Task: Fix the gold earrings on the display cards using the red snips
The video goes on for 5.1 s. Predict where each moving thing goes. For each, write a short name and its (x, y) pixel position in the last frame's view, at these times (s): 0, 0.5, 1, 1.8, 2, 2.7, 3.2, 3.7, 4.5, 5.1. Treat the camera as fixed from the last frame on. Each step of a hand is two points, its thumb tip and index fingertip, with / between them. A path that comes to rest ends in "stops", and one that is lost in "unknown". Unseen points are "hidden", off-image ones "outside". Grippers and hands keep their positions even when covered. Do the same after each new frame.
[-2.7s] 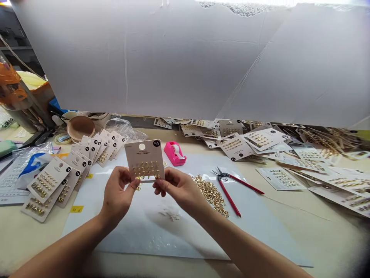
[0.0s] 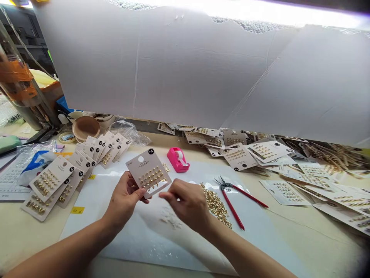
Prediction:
white display card with gold earrings: (149, 172) (165, 189) (164, 191) (138, 190) (136, 187) (138, 189) stops
red-handled snips: (236, 197) (236, 197) (236, 197) (236, 197) (236, 196) (238, 192) (238, 192) (238, 192) (234, 196) (225, 203)
left hand: (147, 187)/(143, 178) (155, 198)/(153, 189) (152, 195)/(150, 186) (155, 196)/(154, 186) (152, 192)/(152, 183) (155, 195)/(154, 184) (157, 196)/(155, 185) (154, 192)/(154, 185) stops
right hand: (163, 187)/(172, 198) (159, 204)/(157, 205) (154, 204)/(154, 204) (222, 187)/(226, 184) (228, 193)/(236, 190) (194, 185)/(191, 189) (186, 190)/(184, 193) (186, 193)/(181, 194) (228, 197)/(235, 191) (228, 208)/(217, 193)

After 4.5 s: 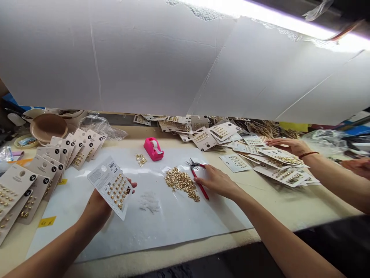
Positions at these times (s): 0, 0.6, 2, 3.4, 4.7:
red-handled snips: (200, 175) (191, 182) (173, 185) (143, 197) (195, 176)
left hand: (129, 188)/(129, 180) (128, 188)/(129, 180) (126, 185)/(129, 180) (124, 185)/(125, 182) (123, 182)/(123, 176)
right hand: (195, 176)/(201, 170) (194, 186)/(186, 174) (174, 195)/(170, 179) (149, 206)/(144, 191) unknown

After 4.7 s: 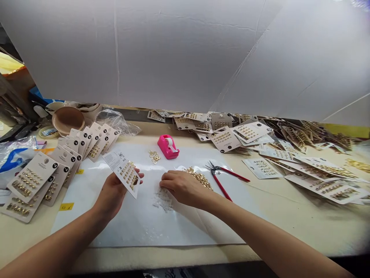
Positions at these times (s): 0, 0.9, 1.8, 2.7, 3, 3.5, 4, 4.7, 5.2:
white display card with gold earrings: (124, 173) (125, 176) (128, 181) (129, 182) (130, 182) (130, 182) (131, 184) (133, 183) (136, 184)
left hand: (138, 177)/(137, 171) (139, 177)/(144, 174) (144, 185)/(147, 178) (144, 186)/(145, 179) (145, 187)/(144, 176) (146, 186)/(145, 177) (146, 188)/(145, 178) (143, 185)/(142, 177) (144, 184)/(144, 178)

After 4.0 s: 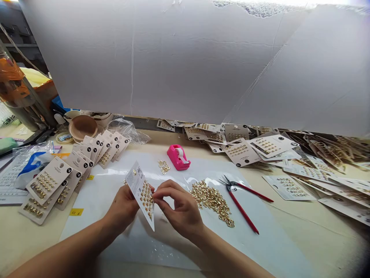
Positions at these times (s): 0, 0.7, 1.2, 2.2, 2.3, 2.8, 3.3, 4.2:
white display card with gold earrings: (142, 195) (143, 193) (146, 195) (148, 171) (150, 171) (140, 166) (136, 164) (127, 160)
left hand: (157, 200)/(156, 189) (154, 197)/(153, 188) (155, 196)/(155, 189) (141, 184)/(138, 187) (142, 183)/(138, 185) (141, 179)/(135, 172) (138, 176)/(130, 171) (131, 170)/(125, 168)
right hand: (155, 196)/(152, 199) (154, 195)/(152, 194) (159, 196)/(161, 197) (167, 182)/(161, 185) (162, 183)/(160, 184) (174, 174)/(173, 171) (182, 177)/(176, 180) (154, 182)/(151, 184)

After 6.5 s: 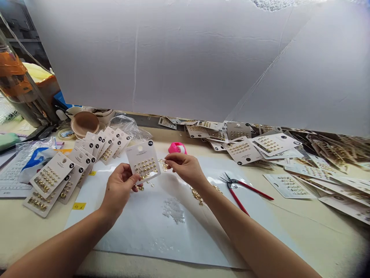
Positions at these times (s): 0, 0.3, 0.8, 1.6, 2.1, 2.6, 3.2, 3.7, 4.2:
white display card with gold earrings: (143, 162) (148, 168) (143, 165) (147, 167) (148, 166) (165, 179) (141, 185) (131, 174) (130, 172)
red-handled snips: (240, 192) (240, 192) (240, 192) (240, 192) (240, 192) (240, 192) (240, 192) (246, 207) (243, 187)
left hand: (141, 173)/(137, 171) (144, 177)/(141, 177) (142, 174)/(138, 173) (146, 179)/(144, 179) (144, 177)/(141, 178) (151, 186)/(150, 183) (154, 190)/(152, 187) (147, 178)/(146, 173) (146, 177)/(146, 173)
right hand: (167, 160)/(164, 161) (171, 168)/(173, 167) (159, 179)/(155, 177) (152, 182)/(147, 185) (165, 168)/(162, 166) (155, 192)/(150, 193) (153, 186)/(153, 188) (221, 174)/(221, 172) (240, 191)/(242, 183)

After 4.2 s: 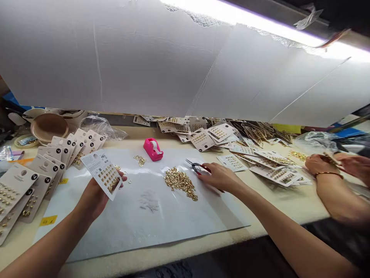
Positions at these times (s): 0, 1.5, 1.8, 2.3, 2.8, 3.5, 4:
white display card with gold earrings: (103, 174) (107, 177) (106, 177) (111, 180) (111, 181) (115, 184) (115, 186)
red-handled snips: (202, 171) (183, 163) (180, 162) (149, 188) (149, 189) (149, 190) (145, 190)
left hand: (118, 176)/(120, 172) (122, 178)/(123, 173) (122, 179)/(123, 173) (125, 183)/(126, 178) (126, 185)/(127, 180) (128, 188)/(125, 178) (127, 186)/(126, 182)
right hand: (200, 174)/(202, 168) (187, 160)/(178, 160) (181, 166)/(176, 160) (146, 197)/(147, 182) (147, 199)/(146, 185) (148, 199)/(147, 187) (146, 198)/(145, 189)

